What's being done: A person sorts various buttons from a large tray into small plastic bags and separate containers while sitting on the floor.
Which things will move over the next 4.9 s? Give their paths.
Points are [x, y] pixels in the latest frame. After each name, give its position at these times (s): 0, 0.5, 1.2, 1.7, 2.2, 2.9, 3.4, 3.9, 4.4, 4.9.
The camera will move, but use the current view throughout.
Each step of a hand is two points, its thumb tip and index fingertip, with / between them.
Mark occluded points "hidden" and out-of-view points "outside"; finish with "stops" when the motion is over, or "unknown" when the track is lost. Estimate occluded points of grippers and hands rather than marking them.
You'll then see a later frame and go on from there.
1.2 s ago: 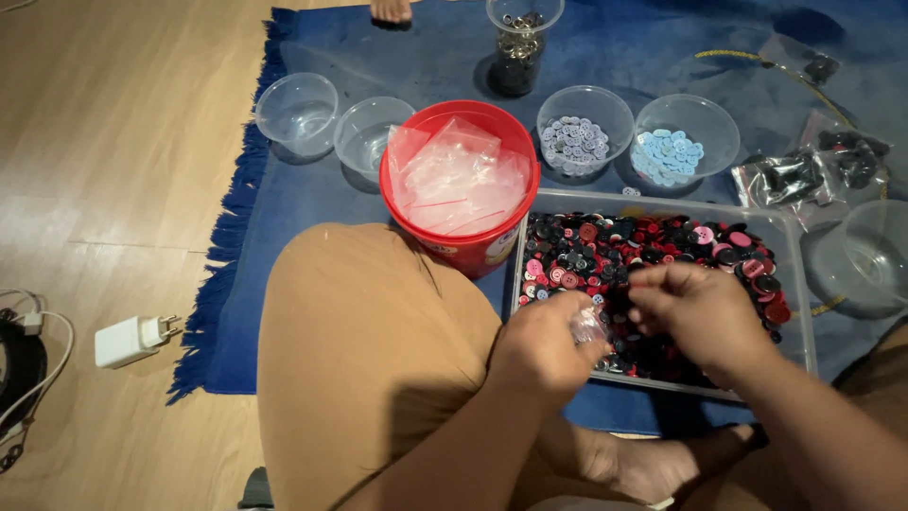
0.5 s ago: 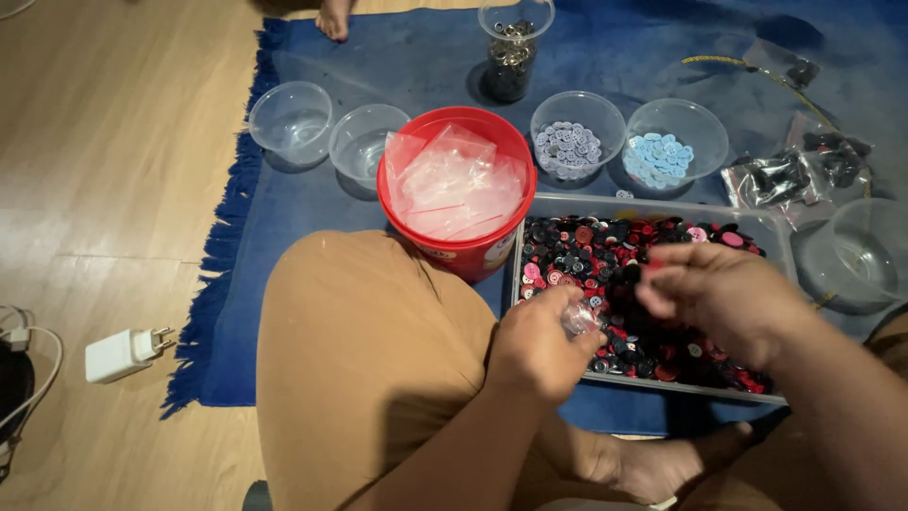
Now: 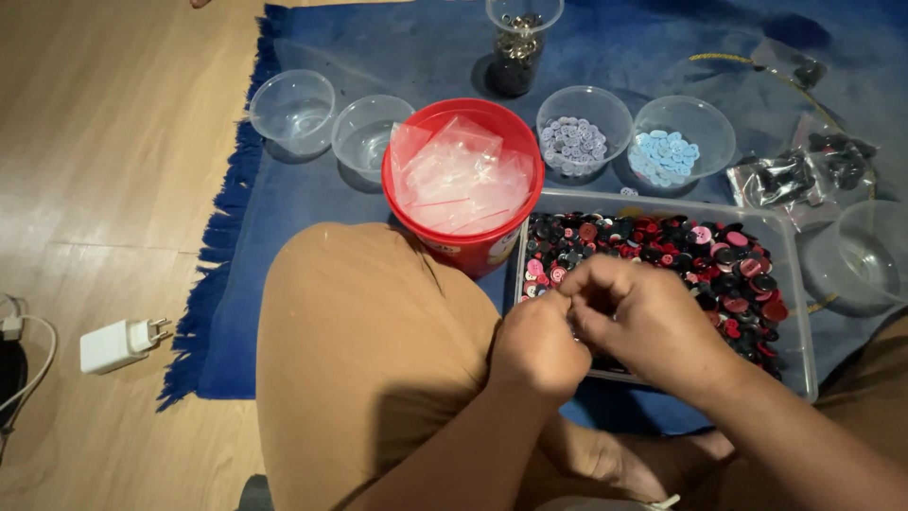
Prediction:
small clear plastic bag: hidden hidden hidden [577, 294] [579, 303] [581, 314] stops
left hand: [581, 320]/[576, 317] [573, 315]/[579, 282] [574, 316]/[573, 287] [585, 314]/[570, 268] [585, 319]/[574, 284] [587, 325]/[574, 291] stops
right hand: [573, 321]/[561, 302] [579, 322]/[568, 246] [589, 297]/[577, 271] [598, 331]/[592, 319] [653, 303]/[642, 291] [654, 299]/[642, 292] [654, 302]/[642, 294] [655, 304]/[644, 296] [667, 291]/[655, 278] [678, 270]/[669, 264]

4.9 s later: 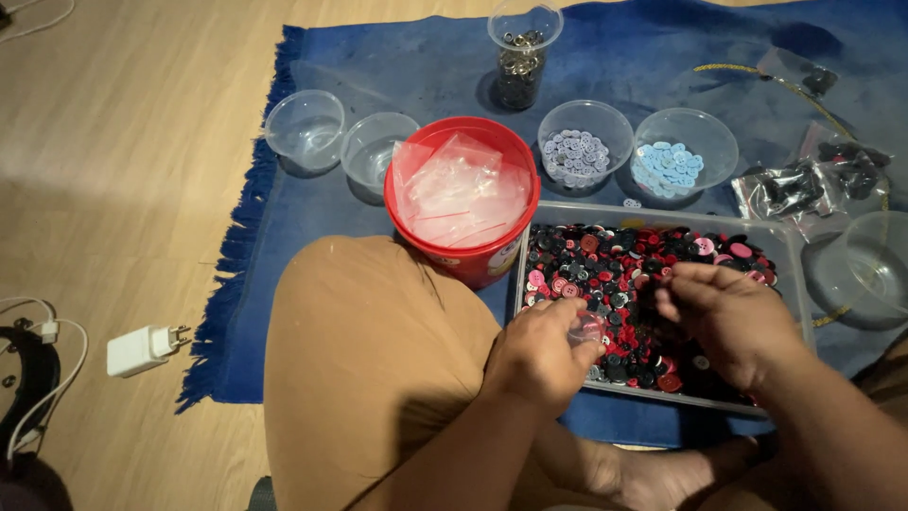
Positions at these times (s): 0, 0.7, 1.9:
small clear plastic bag: [586, 328] [591, 327] [579, 301]
left hand: [590, 347]/[579, 305] [593, 344]/[584, 305] [572, 318]/[566, 268]
right hand: [684, 281]/[675, 275] [698, 290]/[695, 279] [659, 287]/[647, 276]

